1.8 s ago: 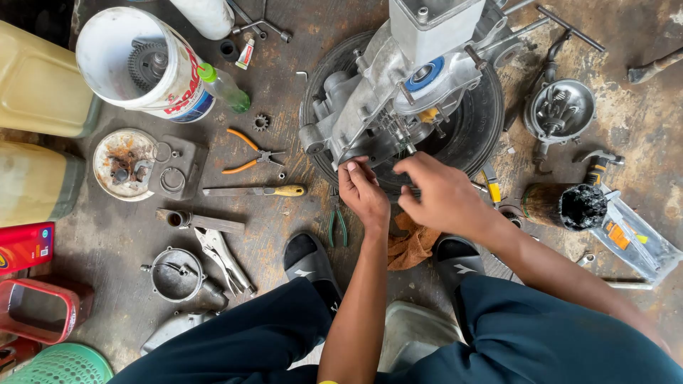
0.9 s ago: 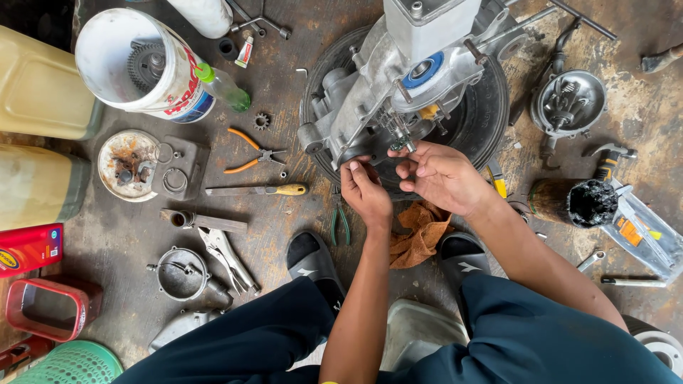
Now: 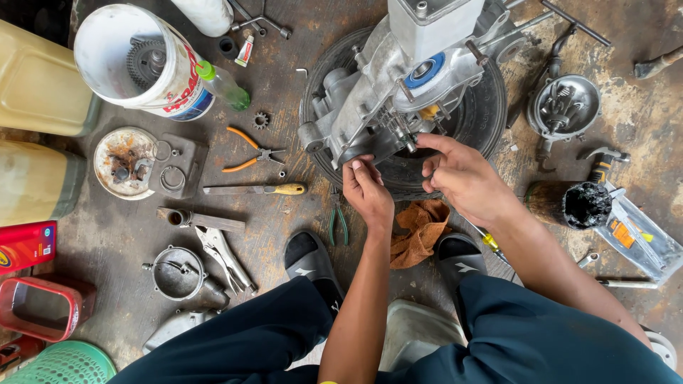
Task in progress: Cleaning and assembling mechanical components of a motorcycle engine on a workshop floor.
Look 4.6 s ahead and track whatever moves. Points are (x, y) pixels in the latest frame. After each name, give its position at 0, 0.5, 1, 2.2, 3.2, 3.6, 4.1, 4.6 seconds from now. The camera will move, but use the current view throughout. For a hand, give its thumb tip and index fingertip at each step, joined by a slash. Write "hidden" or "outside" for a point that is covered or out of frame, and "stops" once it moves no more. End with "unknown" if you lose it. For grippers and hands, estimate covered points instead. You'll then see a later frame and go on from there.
right hand: (439, 187)/(418, 140) (425, 183)/(413, 135) (420, 172)/(401, 138) (433, 174)/(419, 136) (433, 175)/(410, 135) (433, 165)/(408, 134) (429, 165)/(419, 130) (433, 175)/(417, 132)

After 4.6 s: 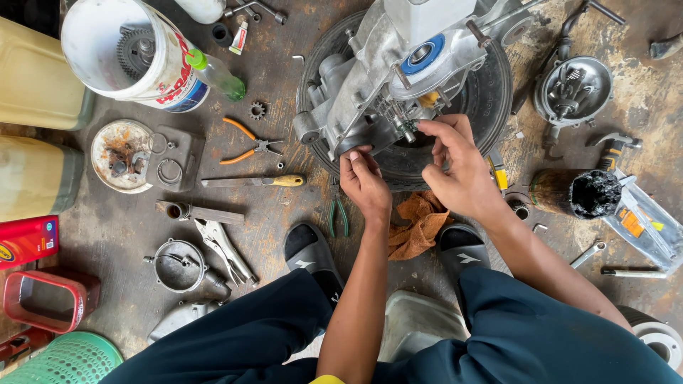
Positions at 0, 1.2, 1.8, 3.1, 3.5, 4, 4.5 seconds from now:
left hand: (352, 154)/(371, 150) (351, 153)/(372, 150) (376, 157)/(392, 155) (493, 148)/(533, 158) (483, 150)/(507, 157) (476, 143)/(499, 150) (472, 139)/(495, 145)
right hand: (436, 168)/(418, 122) (444, 176)/(434, 136) (550, 181)/(519, 130) (682, 257)/outside (576, 240)/(588, 204) (567, 247)/(573, 215) (557, 226)/(558, 192)

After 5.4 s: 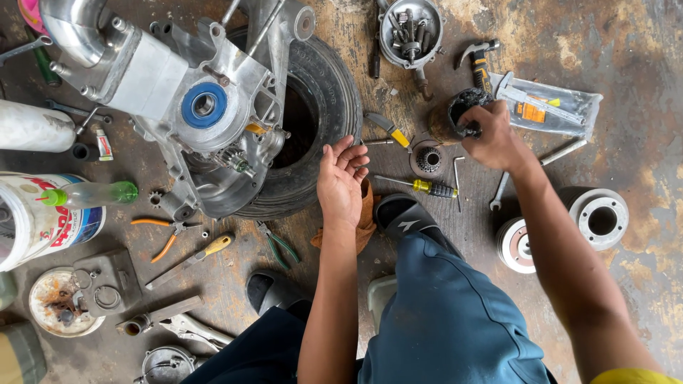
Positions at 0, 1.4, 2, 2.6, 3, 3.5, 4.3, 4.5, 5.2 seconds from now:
left hand: (324, 147)/(349, 138) (324, 151)/(347, 141) (243, 201)/(256, 185) (237, 206)/(248, 188) stops
right hand: (468, 139)/(461, 120) (546, 108)/(533, 88) (305, 201)/(252, 167) (298, 201)/(246, 163) (304, 195)/(246, 165) (305, 175)/(248, 172) (295, 185)/(251, 171) (289, 186)/(248, 173) (269, 187)/(242, 185)

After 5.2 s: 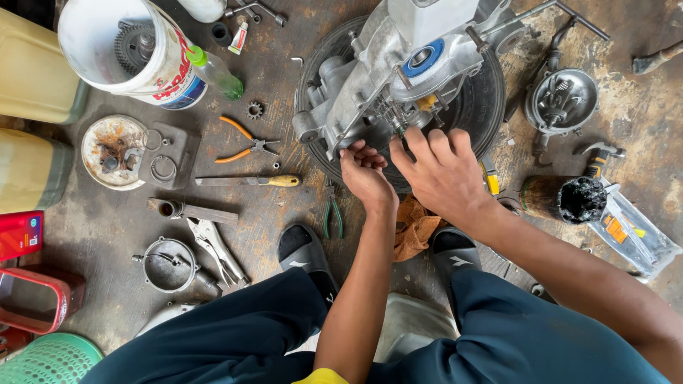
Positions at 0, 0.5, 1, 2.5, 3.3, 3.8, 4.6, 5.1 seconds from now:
right hand: (422, 152)/(397, 136) (430, 178)/(413, 153) (419, 168)/(392, 143) (426, 170)/(408, 128) (439, 142)/(421, 135) (430, 155)/(408, 127) (420, 166)/(383, 149) (436, 160)/(435, 106)

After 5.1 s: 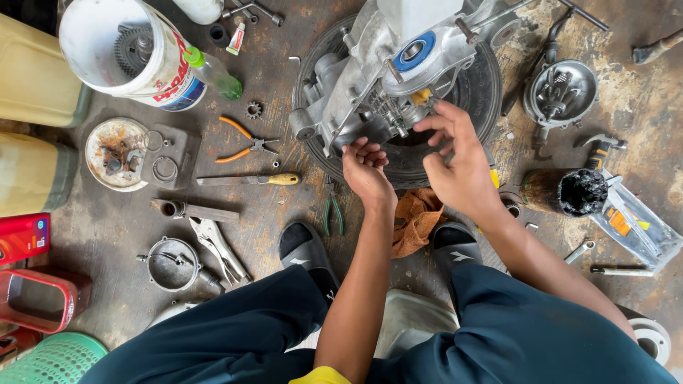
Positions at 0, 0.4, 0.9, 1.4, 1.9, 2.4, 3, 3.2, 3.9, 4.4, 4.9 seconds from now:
orange rag: (414, 222) (414, 222) (414, 222) (416, 214) (410, 219) (408, 219) (434, 158) (464, 138) (510, 125) (465, 181) (430, 170)
left hand: (345, 147)/(364, 140) (345, 147)/(364, 140) (373, 153)/(388, 147) (431, 227)/(422, 206) (421, 230)/(413, 208) (399, 215)/(393, 212) (410, 151)/(413, 140) (447, 120)/(427, 99) (439, 79)/(444, 92) (417, 157)/(424, 174) (392, 142)/(403, 130)
right hand: (436, 159)/(433, 105) (444, 145)/(447, 87) (502, 119)/(528, 49) (442, 145)/(450, 83) (426, 158)/(439, 87) (545, 151)/(675, 70) (529, 149)/(609, 88) (537, 145)/(615, 87) (530, 147)/(607, 92) (527, 144)/(596, 89) (490, 142)/(542, 89)

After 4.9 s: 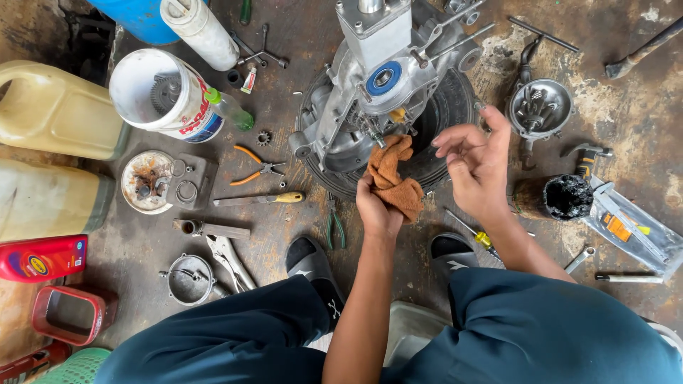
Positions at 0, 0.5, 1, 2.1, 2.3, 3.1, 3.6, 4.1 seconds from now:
orange rag: (393, 177) (372, 169) (365, 165) (347, 168) stops
left hand: (375, 160)/(385, 150) (367, 158)/(361, 162) (344, 162)/(346, 165) (327, 165)/(329, 169) (325, 164)/(327, 168) (325, 165)/(327, 170) (325, 165)/(326, 170) (330, 164)/(331, 167)
right hand: (451, 154)/(482, 107) (413, 167)/(427, 116) (410, 167)/(426, 112) (413, 157)/(420, 104) (416, 153)/(427, 101) (405, 146)/(385, 119) (411, 143)/(395, 110) (412, 161)/(398, 128)

